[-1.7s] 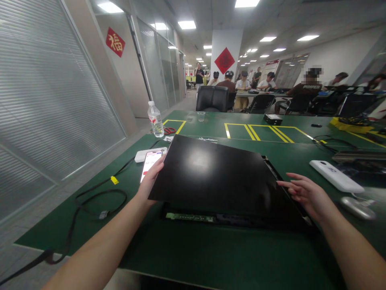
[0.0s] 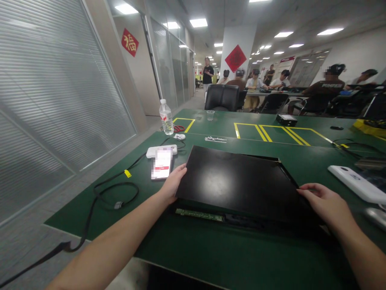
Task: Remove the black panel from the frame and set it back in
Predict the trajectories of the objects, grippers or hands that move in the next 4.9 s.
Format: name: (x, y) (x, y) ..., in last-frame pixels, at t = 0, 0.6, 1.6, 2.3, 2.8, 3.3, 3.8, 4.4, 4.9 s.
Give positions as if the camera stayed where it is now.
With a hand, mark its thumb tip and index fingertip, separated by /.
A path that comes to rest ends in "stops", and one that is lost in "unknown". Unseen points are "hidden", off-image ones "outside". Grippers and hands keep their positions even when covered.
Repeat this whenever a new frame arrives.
black monitor frame with green circuit board: (240, 193) (240, 193) (240, 193) (240, 193) (240, 193) (240, 193) (240, 193) (240, 193) (240, 183)
left hand: (189, 169)/(191, 164) (190, 169)/(192, 164) (188, 174)/(192, 171) (188, 177)/(191, 176) (189, 177)/(192, 173) (199, 204)/(208, 193) (188, 182)/(190, 173) (181, 180)/(190, 172) (187, 174)/(190, 166)

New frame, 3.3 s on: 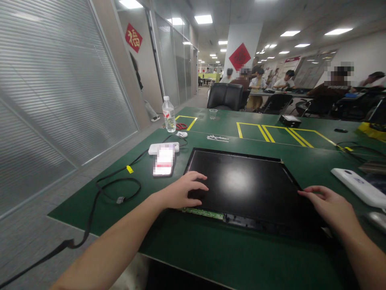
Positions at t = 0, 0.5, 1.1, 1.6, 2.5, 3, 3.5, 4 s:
left hand: (200, 202)/(210, 191) (189, 180)/(192, 171) (183, 178)/(192, 170) (189, 171)/(192, 163) (191, 171)/(188, 159) (192, 164)/(192, 158) (193, 165)/(195, 159) (191, 162)/(196, 158)

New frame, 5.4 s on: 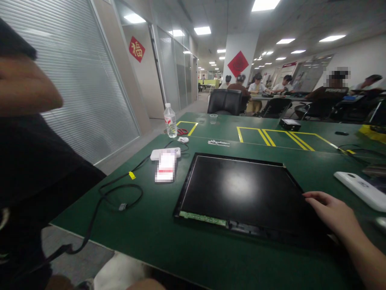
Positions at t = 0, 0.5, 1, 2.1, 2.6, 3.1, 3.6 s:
black flat panel: (241, 189) (241, 190) (244, 191) (245, 184) (245, 182) (242, 183) (238, 187)
black monitor frame with green circuit board: (242, 193) (242, 193) (242, 193) (245, 187) (245, 186) (243, 189) (241, 193)
right hand: (308, 196)/(304, 198) (308, 197)/(304, 198) (308, 195)/(305, 199) (308, 194)/(305, 199) (305, 194)/(303, 195) (296, 193)/(298, 190) (291, 192)/(294, 190)

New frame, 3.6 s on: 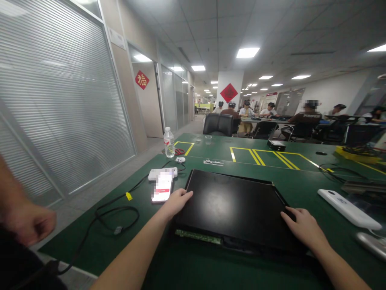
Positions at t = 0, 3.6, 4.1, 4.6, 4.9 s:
black flat panel: (232, 207) (314, 194) (279, 189) (240, 185) (226, 191)
left hand: (193, 192)/(189, 199) (199, 207)/(196, 194) (196, 201)/(197, 189) (173, 174)/(184, 174) (171, 177)/(173, 173)
right hand: (282, 211)/(285, 208) (322, 210)/(352, 218) unknown

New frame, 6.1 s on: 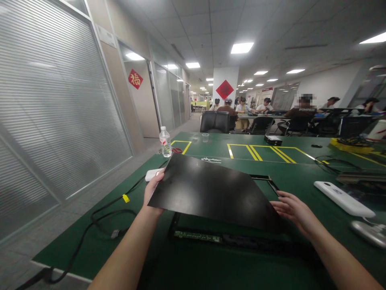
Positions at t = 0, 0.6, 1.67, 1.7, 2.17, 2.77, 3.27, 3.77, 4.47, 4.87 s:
black flat panel: (209, 190) (222, 192) (230, 196) (230, 196) (231, 198) (230, 199) (231, 198) (232, 201) stops
left hand: (166, 174)/(171, 163) (179, 180)/(182, 169) (187, 186)/(188, 172) (187, 186)/(188, 172) (188, 186)/(190, 175) (188, 186)/(189, 181) (189, 186)/(189, 183) (190, 191)/(188, 186) (191, 198)/(188, 196) (192, 197)/(188, 196)
right hand: (277, 199)/(276, 192) (286, 198)/(287, 194) (293, 199)/(293, 198) (293, 199)/(293, 198) unknown

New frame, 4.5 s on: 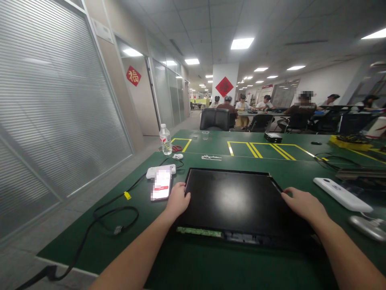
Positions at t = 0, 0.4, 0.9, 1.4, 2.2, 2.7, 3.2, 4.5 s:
left hand: (192, 195)/(188, 193) (193, 194)/(188, 193) (189, 194)/(190, 191) (188, 192)/(188, 192) (190, 194)/(189, 193) (183, 195)/(182, 194) (183, 193)/(182, 195) (189, 183)/(191, 185)
right hand: (281, 192)/(283, 195) (283, 194)/(284, 196) (283, 194)/(284, 197) (282, 194)/(284, 196) (280, 195)/(283, 196) (285, 195)/(287, 197) (292, 196)/(293, 198) (292, 202)/(288, 201)

